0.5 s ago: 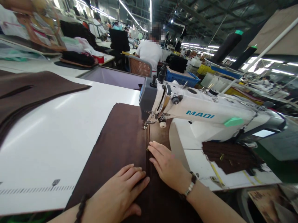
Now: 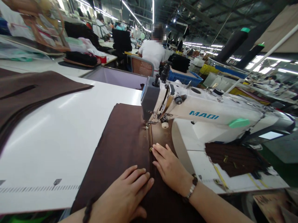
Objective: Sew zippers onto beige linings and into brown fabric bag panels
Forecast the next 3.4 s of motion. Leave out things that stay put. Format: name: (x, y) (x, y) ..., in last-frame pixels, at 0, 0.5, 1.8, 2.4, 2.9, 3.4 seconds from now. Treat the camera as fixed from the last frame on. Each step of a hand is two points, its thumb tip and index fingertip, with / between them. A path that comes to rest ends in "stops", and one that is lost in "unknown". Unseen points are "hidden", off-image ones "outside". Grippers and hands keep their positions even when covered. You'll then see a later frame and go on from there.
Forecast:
brown fabric bag panel: (140, 158) (140, 152) (138, 133) stops
beige lining with zipper: (179, 146) (178, 142) (173, 131) stops
left hand: (143, 217)/(153, 182) (147, 200)/(151, 176) (144, 158)/(149, 145) (146, 158)/(149, 145) (146, 158)/(148, 146) (148, 161)/(150, 145)
right hand: (155, 160)/(150, 149) (152, 156)/(150, 144) (152, 132)/(148, 127) stops

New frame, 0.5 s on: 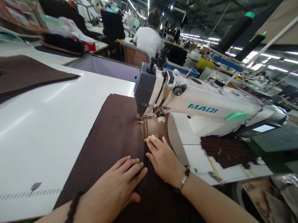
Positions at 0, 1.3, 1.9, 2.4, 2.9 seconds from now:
brown fabric bag panel: (135, 149) (132, 128) stops
beige lining with zipper: (175, 138) (170, 125) stops
left hand: (142, 198)/(147, 172) (139, 154)/(144, 141) (141, 154)/(144, 141) (141, 154)/(143, 142) (144, 158)/(145, 141)
right hand: (148, 152)/(145, 140) (147, 127)/(144, 122) stops

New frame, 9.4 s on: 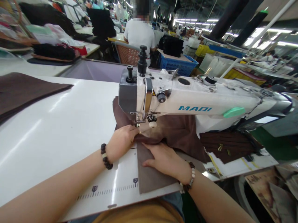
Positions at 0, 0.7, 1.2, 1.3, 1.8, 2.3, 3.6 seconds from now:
brown fabric bag panel: (163, 133) (155, 125) (160, 134) (160, 134) (154, 137) (149, 142) (150, 138)
left hand: (135, 136)/(139, 137) (139, 129)/(139, 131) (139, 136)/(138, 139) (139, 135)/(138, 138) (136, 157)/(136, 139) (136, 152)/(136, 133) (141, 148)/(138, 129)

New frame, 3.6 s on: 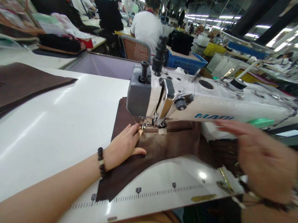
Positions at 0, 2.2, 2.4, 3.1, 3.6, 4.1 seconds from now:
brown fabric bag panel: (156, 142) (155, 144) (154, 142) (156, 141) (155, 141) (149, 143)

